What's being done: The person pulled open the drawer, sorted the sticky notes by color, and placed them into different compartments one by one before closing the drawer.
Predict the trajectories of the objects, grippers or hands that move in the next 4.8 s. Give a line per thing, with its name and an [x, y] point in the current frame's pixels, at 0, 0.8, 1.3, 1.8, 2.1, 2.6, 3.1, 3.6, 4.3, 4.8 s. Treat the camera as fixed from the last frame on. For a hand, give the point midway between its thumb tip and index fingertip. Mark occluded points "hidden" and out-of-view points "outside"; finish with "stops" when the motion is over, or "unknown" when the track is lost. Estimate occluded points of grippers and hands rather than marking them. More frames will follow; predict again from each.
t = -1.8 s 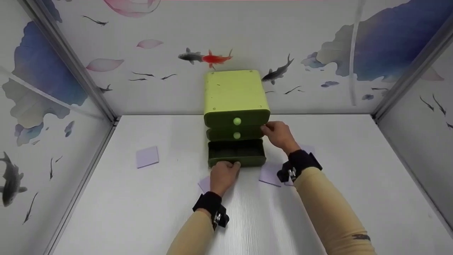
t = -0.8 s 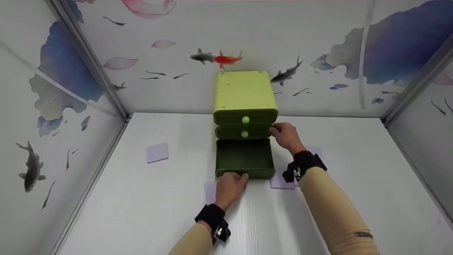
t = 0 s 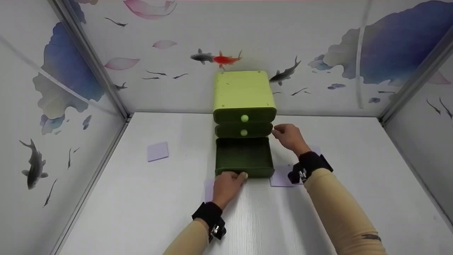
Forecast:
purple sticky note pad: [315, 149] [315, 149] [315, 149] [315, 149] [315, 149] [307, 150] [305, 149] [305, 149] stops
left hand: [248, 178] [225, 179] [215, 146] [220, 128] [219, 125] stops
right hand: [276, 130] [299, 156] [311, 160] [315, 158] [317, 154] [312, 153] [309, 155] [310, 153] [313, 153] [317, 147]

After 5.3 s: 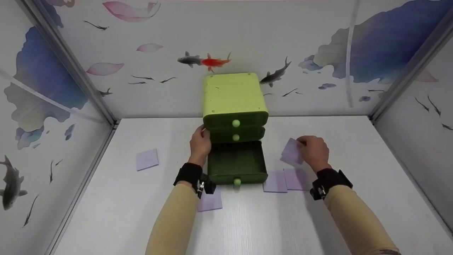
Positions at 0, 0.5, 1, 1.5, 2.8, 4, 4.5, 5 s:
purple sticky note pad: [293, 152] [280, 147] [260, 150] [247, 161] [244, 167] stops
right hand: [301, 143] [287, 138] [265, 143] [251, 153] [250, 162] [253, 159] [265, 157] [287, 166]

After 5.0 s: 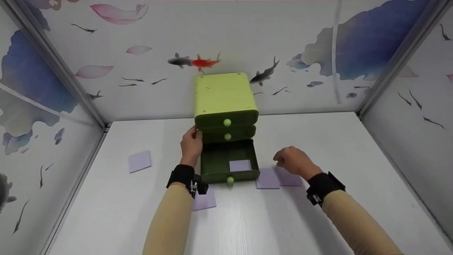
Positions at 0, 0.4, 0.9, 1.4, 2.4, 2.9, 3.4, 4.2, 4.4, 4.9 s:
purple sticky note pad: [290, 176] [290, 176] [287, 177] [288, 177] [290, 178] [289, 178] [290, 177] [290, 170] [290, 167] [277, 156]
right hand: [279, 162] [285, 168] [285, 175] [286, 174] [286, 174] [287, 174] [289, 168] [288, 158] [288, 154] [274, 145]

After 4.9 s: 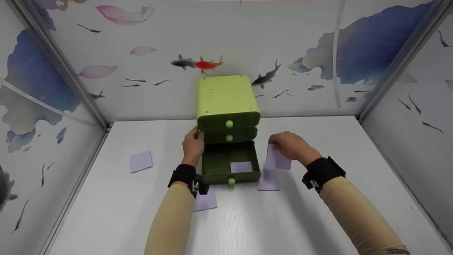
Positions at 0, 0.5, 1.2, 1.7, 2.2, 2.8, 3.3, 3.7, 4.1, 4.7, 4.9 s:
purple sticky note pad: [279, 157] [254, 153] [221, 163] [216, 168] stops
right hand: [275, 147] [250, 144] [219, 156] [216, 165] [217, 164] [219, 169] [225, 165] [230, 158] [245, 153] [274, 154] [276, 163]

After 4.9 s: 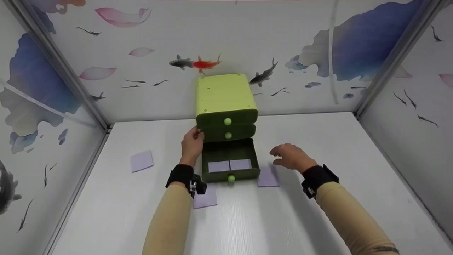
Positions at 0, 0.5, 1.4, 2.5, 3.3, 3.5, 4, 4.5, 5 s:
purple sticky note pad: [268, 176] [268, 176] [266, 177] [274, 178] [274, 177] [276, 175] [275, 160] [262, 148] [243, 150]
right hand: [275, 159] [268, 171] [267, 177] [274, 173] [273, 166] [274, 164] [273, 150] [260, 140] [240, 143]

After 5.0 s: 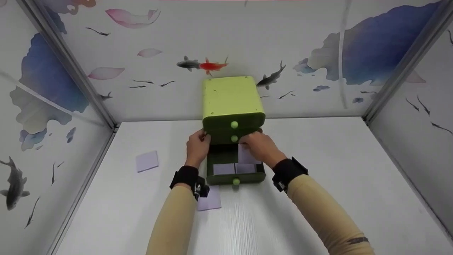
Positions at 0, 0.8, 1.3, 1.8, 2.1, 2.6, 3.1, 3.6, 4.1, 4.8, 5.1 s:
purple sticky note pad: [249, 154] [243, 166] stops
left hand: [214, 137] [213, 134] [212, 133] [212, 133] [214, 135] [207, 133] [198, 153] [204, 180] [212, 193] [213, 197] [212, 198]
right hand: [246, 146] [244, 161] [245, 163] [246, 161] [250, 159] [263, 148] [266, 134] [263, 132] [261, 130] stops

